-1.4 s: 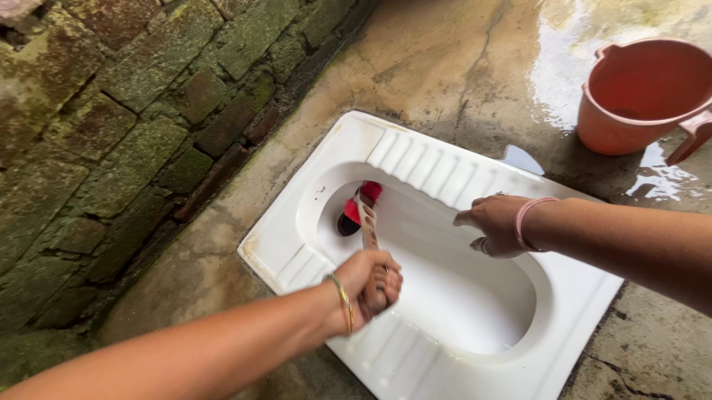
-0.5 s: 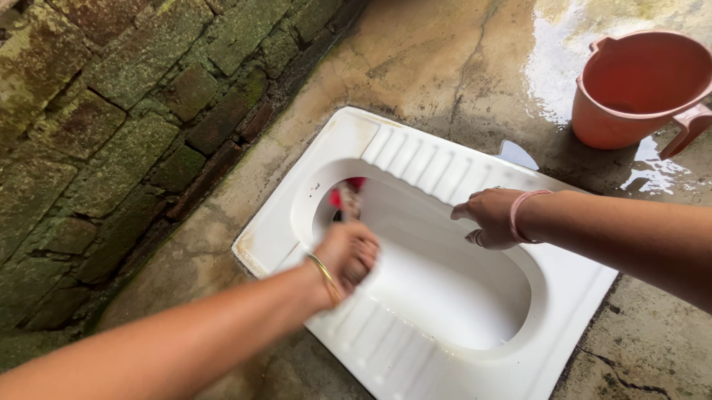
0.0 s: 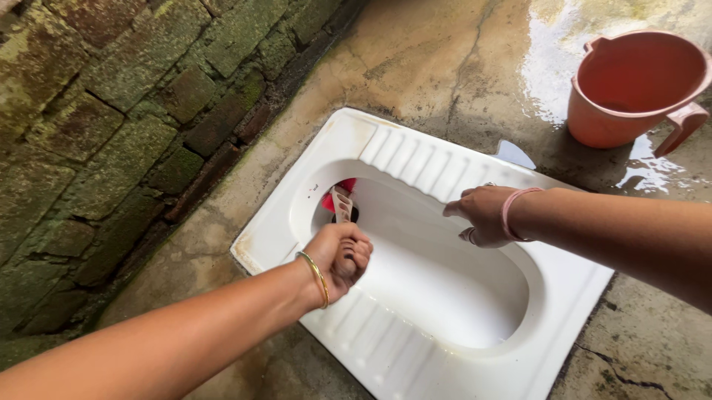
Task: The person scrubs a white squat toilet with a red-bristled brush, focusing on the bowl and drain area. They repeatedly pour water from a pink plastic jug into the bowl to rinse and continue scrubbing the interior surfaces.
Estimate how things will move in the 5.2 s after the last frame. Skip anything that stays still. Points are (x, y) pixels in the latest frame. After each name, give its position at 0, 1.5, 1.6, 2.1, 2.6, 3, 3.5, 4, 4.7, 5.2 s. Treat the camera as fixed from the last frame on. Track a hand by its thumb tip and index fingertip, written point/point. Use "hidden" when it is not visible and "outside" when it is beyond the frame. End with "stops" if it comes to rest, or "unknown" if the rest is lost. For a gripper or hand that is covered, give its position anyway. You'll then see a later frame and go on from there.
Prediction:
red-bristled toilet brush: (344, 218) (380, 231) (350, 215) (345, 218) (338, 213) (374, 222) (350, 232) (338, 225) (347, 225) (342, 226)
left hand: (370, 240)/(359, 243) (413, 261)/(402, 267) (392, 230)/(371, 235) (376, 233)/(363, 234) (373, 230)/(355, 229) (404, 221)/(405, 248) (318, 243)/(325, 251) (273, 215)/(279, 216) (288, 216)/(290, 214) (280, 218)/(281, 214)
right hand: (465, 241)/(448, 217) (485, 244)/(466, 217) (489, 242)/(470, 216) (478, 246)/(462, 221) (472, 249)/(457, 226) (404, 194)/(402, 254) (364, 232)/(362, 234) (335, 234)/(343, 240) (343, 237)/(345, 242) (349, 250)/(350, 250)

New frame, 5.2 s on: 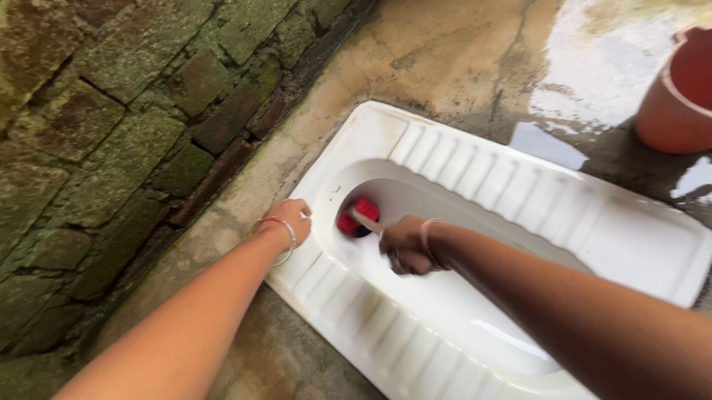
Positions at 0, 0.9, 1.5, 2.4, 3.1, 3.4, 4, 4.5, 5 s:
red-bristled toilet brush: (379, 231) (386, 227) (389, 241) (413, 216) (384, 212) (387, 219) (405, 224) (400, 226) (454, 242)
left hand: (307, 219)/(307, 215) (304, 222)/(302, 216) (311, 225)/(310, 212) (406, 202)/(387, 235) (421, 211)/(411, 219) (423, 220)/(414, 228) (427, 236)/(415, 239) (439, 234)/(427, 237) (514, 267)/(462, 241)
right hand: (387, 257)/(389, 257) (389, 250)/(392, 252) (410, 267)/(418, 266) (418, 222)/(424, 228) (479, 195)/(474, 184) (480, 206)/(455, 179) (497, 228)/(461, 192) (517, 238)/(485, 198) (545, 247)/(516, 207)

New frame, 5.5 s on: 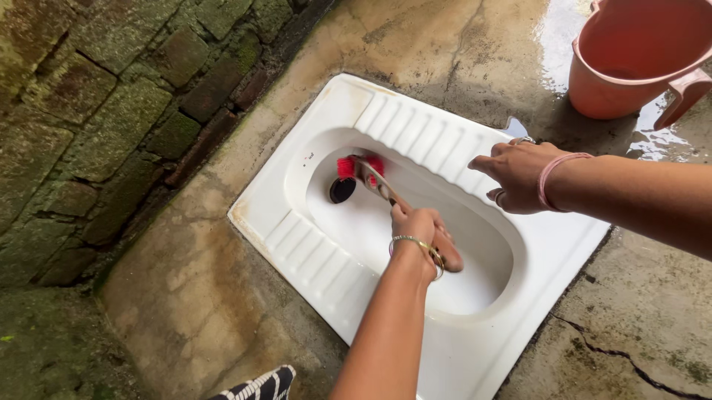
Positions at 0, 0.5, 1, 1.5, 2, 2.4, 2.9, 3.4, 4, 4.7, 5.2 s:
red-bristled toilet brush: (397, 200) (402, 210) (473, 221) (438, 252) (461, 224) (459, 217) (453, 213) (437, 235) (436, 221) (430, 223) (439, 232)
left hand: (439, 221)/(412, 200) (446, 235)/(408, 213) (504, 246)/(504, 219) (376, 223)/(337, 213) (407, 233)/(354, 207) (422, 235)/(368, 212) (423, 236)/(366, 216) (421, 238)/(364, 219) (407, 240)/(352, 222) (410, 240)/(354, 223) (419, 240)/(362, 225)
right hand: (491, 200)/(473, 168) (492, 202)/(479, 171) (462, 221)/(479, 217) (458, 263)/(431, 230) (481, 248)/(452, 216) (478, 242)/(460, 214) (475, 239)/(454, 210) (467, 243)/(442, 222) (454, 240)/(438, 216) (449, 240)/(432, 216) (452, 244)/(435, 221)

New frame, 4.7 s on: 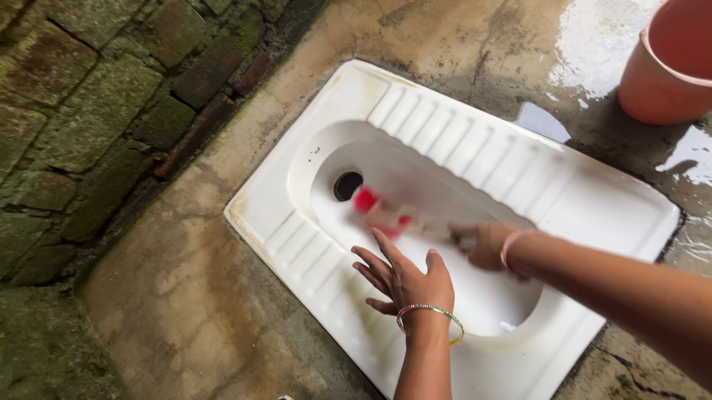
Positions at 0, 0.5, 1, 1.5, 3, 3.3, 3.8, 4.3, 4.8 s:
red-bristled toilet brush: (451, 233) (461, 244) (469, 229) (430, 265) (435, 216) (449, 209) (446, 217) (452, 243) (457, 216)
left hand: (430, 254)/(369, 233) (441, 255)/(377, 235) (414, 178)/(362, 158) (322, 229)/(337, 183) (298, 244)/(311, 200) (294, 245)/(310, 202) (299, 248)/(313, 205) (297, 249)/(313, 208) (296, 255)/(312, 214)
right hand: (472, 254)/(451, 225) (476, 259)/(455, 231) (482, 244)/(466, 225) (440, 273)/(428, 247) (455, 236)/(440, 215) (468, 236)/(450, 208) (462, 234)/(453, 214) (464, 250)/(455, 229) (475, 241)/(459, 217)

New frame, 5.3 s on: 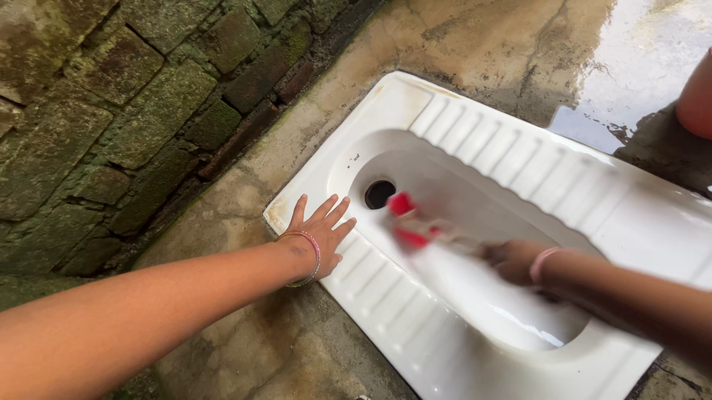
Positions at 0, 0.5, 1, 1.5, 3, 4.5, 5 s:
red-bristled toilet brush: (481, 250) (470, 239) (546, 260) (498, 258) (503, 240) (548, 249) (579, 252)
left hand: (335, 256)/(351, 217) (328, 257)/(342, 217) (338, 267)/(350, 225) (326, 259)/(334, 217) (345, 257)/(358, 213) (356, 257)/(370, 215) (364, 261)/(379, 220)
right hand: (482, 266)/(473, 250) (483, 259)/(471, 253) (454, 249)/(449, 250) (503, 256)/(500, 264) (524, 265)/(506, 234) (575, 270)/(541, 240) (617, 278)/(558, 254)

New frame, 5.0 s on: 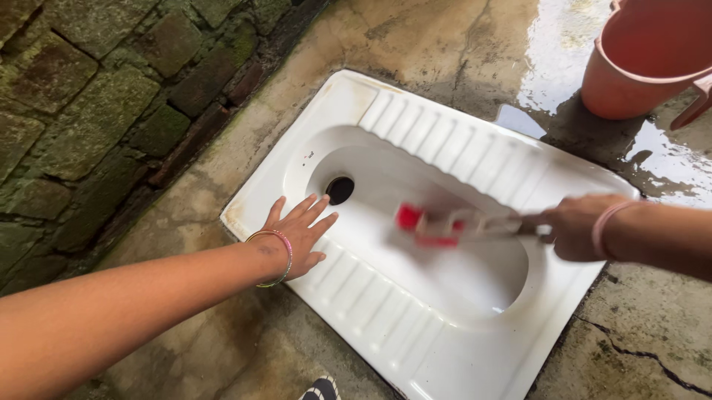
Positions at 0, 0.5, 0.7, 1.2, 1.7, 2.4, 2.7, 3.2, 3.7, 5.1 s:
red-bristled toilet brush: (514, 226) (531, 241) (534, 244) (466, 243) (541, 253) (469, 242) (375, 235) (334, 209) (417, 95) (439, 129)
left hand: (320, 254)/(332, 213) (327, 262)/(344, 220) (327, 262)/(344, 220) (326, 266)/(341, 223) (328, 264)/(340, 220) (320, 262)/(328, 219) (270, 195)/(262, 159) (227, 191)/(204, 162) (235, 193)/(216, 166) (284, 185)/(265, 161)
right hand: (546, 245)/(497, 229) (588, 249)/(546, 248) (585, 245)/(568, 252) (463, 252)/(450, 251) (576, 244)/(552, 250) (483, 241)/(477, 246) (386, 248)/(374, 222) (358, 222)/(329, 200) (428, 125)/(415, 97) (460, 151)/(438, 118)

